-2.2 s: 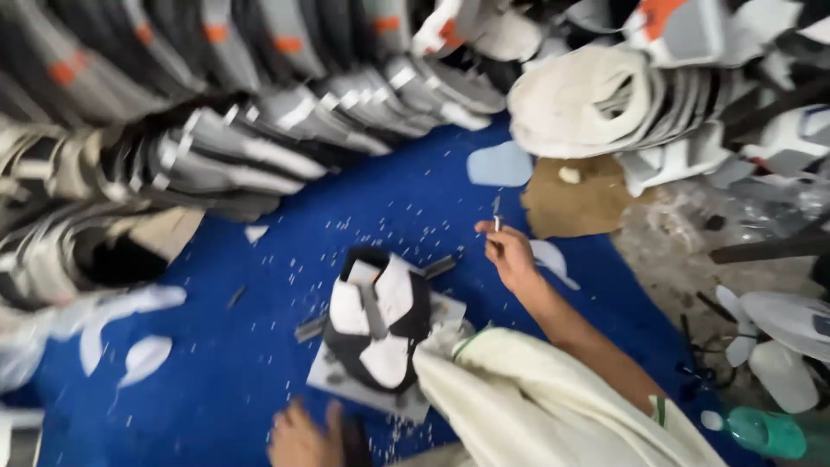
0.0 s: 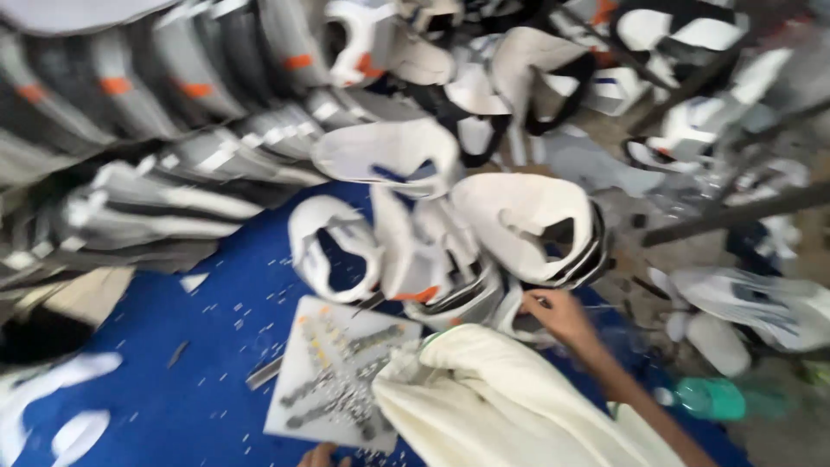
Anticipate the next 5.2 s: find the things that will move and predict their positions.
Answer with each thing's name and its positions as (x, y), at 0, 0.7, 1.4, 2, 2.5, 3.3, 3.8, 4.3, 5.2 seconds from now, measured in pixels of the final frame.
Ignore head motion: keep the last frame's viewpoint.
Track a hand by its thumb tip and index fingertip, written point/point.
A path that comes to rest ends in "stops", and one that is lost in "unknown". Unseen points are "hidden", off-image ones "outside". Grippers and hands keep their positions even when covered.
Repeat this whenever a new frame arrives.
flat metal striking bar with taped handle: outside outside outside outside outside outside outside outside (296, 434)
small metal hole punch: (539, 301) (413, 349) (382, 344) hidden hidden (333, 338) (336, 358) (334, 328) hidden
white and grey shoe upper with blue stripes: (335, 249) (335, 249) (309, 433) (302, 305) (350, 351) (339, 344) stops
right hand: (528, 290)/(526, 291) (402, 356)/(396, 345) (381, 355)/(366, 347) (328, 310)/(297, 294) (402, 378)/(379, 368) (337, 349)/(333, 351) (335, 367)/(319, 362) (330, 335)/(326, 337) (339, 348)/(324, 346)

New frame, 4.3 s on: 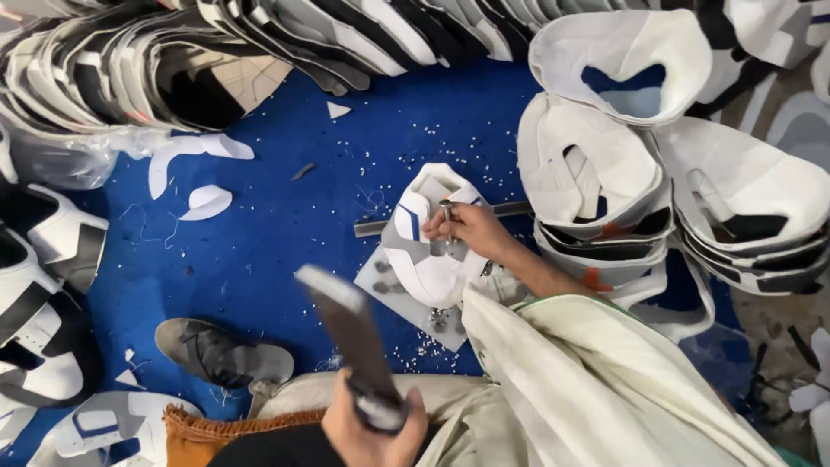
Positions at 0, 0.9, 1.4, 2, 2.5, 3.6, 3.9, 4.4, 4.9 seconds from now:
flat metal striking bar with taped handle: (350, 344) (424, 286) (427, 280) (423, 278) (425, 291) (382, 306) (332, 453) (322, 347) (326, 361)
small metal hole punch: (447, 218) hidden hidden hidden (446, 215) (434, 209) (421, 218) (421, 203) (421, 197)
left hand: (411, 387)/(378, 377) (433, 346)/(406, 332) (433, 342)/(405, 320) (432, 330)/(408, 316) (433, 326)/(410, 312) (415, 355)/(390, 348) (401, 405)/(358, 399) (407, 362)/(366, 351) (409, 353)/(377, 347)
right hand: (441, 222)/(436, 222) (446, 237)/(434, 228) (452, 230)/(438, 218) (450, 197)/(439, 191) (446, 210)/(433, 203) (425, 213)/(420, 217) (421, 230)/(410, 227) (419, 214)/(410, 213) (417, 210)/(409, 208)

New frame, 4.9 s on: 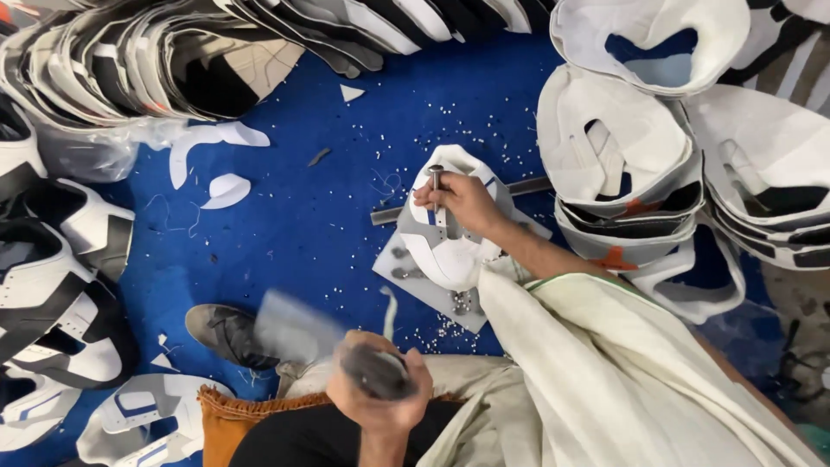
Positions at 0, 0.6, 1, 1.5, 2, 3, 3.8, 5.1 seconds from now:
flat metal striking bar with taped handle: (335, 348) (353, 407) (325, 299) (384, 326) (437, 372) (437, 372) (437, 372) (396, 317)
small metal hole punch: (436, 184) (438, 178) (438, 169) (504, 164) (669, 170) hidden hidden (475, 219)
white and grey shoe upper with blue stripes: (450, 218) (453, 216) (453, 225) (455, 223) (463, 200) hidden hidden hidden
white and grey shoe upper with blue stripes: (615, 143) (615, 143) (615, 143) (615, 143) (599, 154) (446, 234) (483, 232) (470, 208)
left hand: (419, 342)/(387, 334) (419, 336)/(397, 330) (399, 343)/(379, 346) (411, 378)/(376, 363) (431, 209)/(399, 199) (434, 309)/(440, 280) (457, 262)/(416, 211) (430, 379)/(391, 345)
right hand: (431, 197)/(423, 196) (434, 192)/(426, 190) (431, 171)/(428, 175) (501, 165)/(490, 165) (634, 184)/(641, 176) (499, 289)/(474, 253) (566, 230)/(559, 197) (471, 227)/(460, 215)

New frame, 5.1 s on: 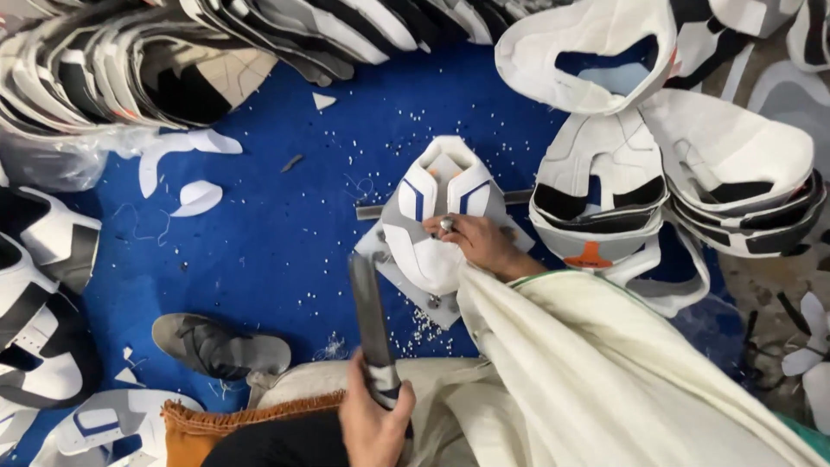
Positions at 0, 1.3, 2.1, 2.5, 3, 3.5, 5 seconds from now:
flat metal striking bar with taped handle: (372, 327) (404, 288) (423, 265) (351, 392) (346, 285) (415, 273) (411, 279)
small metal hole punch: (446, 226) (455, 197) (455, 189) (455, 185) (456, 177) (478, 165) hidden
left hand: (408, 387)/(368, 355) (433, 343)/(406, 333) (429, 324)/(400, 308) (430, 337)/(397, 324) (420, 336)/(384, 324) (432, 328)/(405, 319) (414, 333)/(393, 334)
right hand: (443, 234)/(432, 223) (446, 209)/(439, 207) (446, 226)/(434, 215) (449, 196)/(441, 196) (451, 173)/(448, 175) (473, 173)/(464, 176) (430, 237)/(412, 223)

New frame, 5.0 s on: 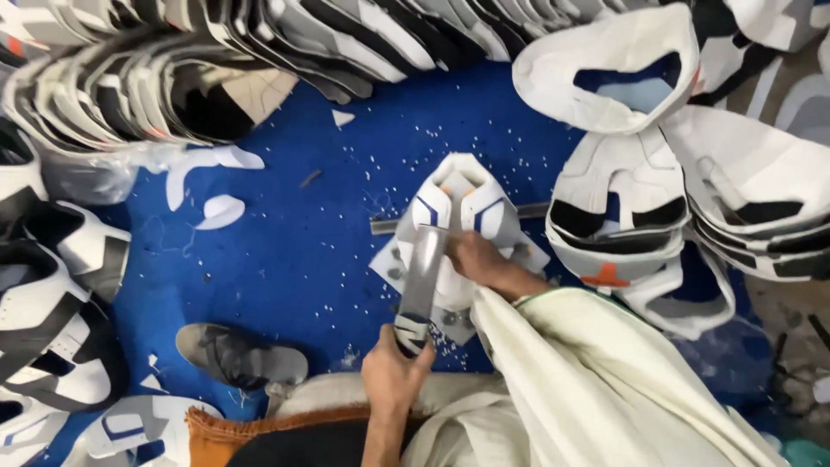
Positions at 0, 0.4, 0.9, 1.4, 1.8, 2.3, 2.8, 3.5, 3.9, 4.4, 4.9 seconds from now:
flat metal striking bar with taped handle: (420, 288) (357, 410) (357, 395) (358, 395) (382, 300) (380, 286) (409, 363) (409, 363) (409, 363) (410, 348) (412, 334)
small metal hole punch: hidden (435, 224) (434, 206) (437, 197) (443, 178) (458, 175) (555, 197) (539, 172) (525, 152) (495, 194) (473, 225)
white and grey shoe upper with blue stripes: (458, 228) (449, 230) (449, 226) (451, 228) (452, 233) (454, 224) (454, 248) hidden hidden hidden hidden
white and grey shoe upper with blue stripes: (607, 70) (607, 70) (607, 70) (607, 70) (607, 70) (607, 70) (607, 70) (410, 256) (477, 177) (464, 244) (464, 232)
left hand: (425, 340)/(403, 341) (420, 356)/(394, 349) (421, 340)/(393, 335) (425, 343)/(383, 334) (425, 348)/(395, 338) (417, 334)/(387, 329) (402, 295)/(369, 279) (367, 280)/(362, 261) (439, 178)/(443, 153) (450, 309)/(468, 278) (427, 390)/(401, 334)
right hand: (442, 242)/(425, 228) (433, 221)/(422, 219) (430, 210)/(422, 206) (435, 208)/(426, 203) (438, 177)/(432, 179) (454, 185)/(444, 175) (554, 203)/(538, 193) (469, 289)/(457, 281) (494, 180)/(483, 137) (494, 298)/(479, 266) (466, 232)/(458, 229)

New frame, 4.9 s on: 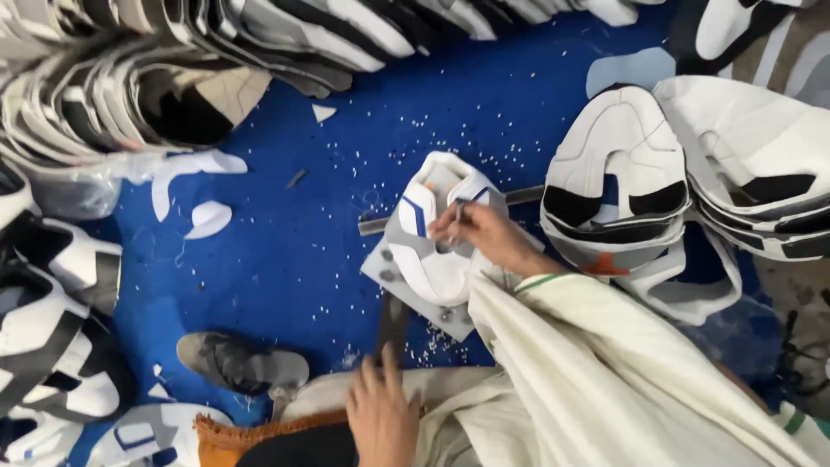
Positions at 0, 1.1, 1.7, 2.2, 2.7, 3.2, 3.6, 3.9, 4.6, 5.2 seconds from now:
flat metal striking bar with taped handle: (392, 337) (382, 301) (425, 296) (424, 288) (424, 281) (431, 269) (329, 424) (416, 290) (343, 440) (301, 449)
small metal hole punch: (456, 221) (466, 200) hidden hidden hidden hidden (451, 180) (456, 185) (415, 230) (418, 206)
left hand: (418, 390)/(389, 335) (422, 349)/(396, 341) (445, 352)/(413, 331) (442, 348)/(404, 328) (441, 338)/(413, 316) (436, 324)/(418, 328) (412, 366)/(375, 356) (436, 336)/(411, 325) (417, 364)/(385, 358) (402, 397)/(364, 392)
right hand: (450, 229)/(442, 226) (452, 215)/(441, 218) (451, 247)/(432, 233) (449, 238)/(437, 226) (451, 229)/(437, 214) (446, 215)/(434, 195) (447, 185)/(443, 184) (448, 195)/(440, 187) (420, 235)/(413, 234) (419, 225)/(411, 226)

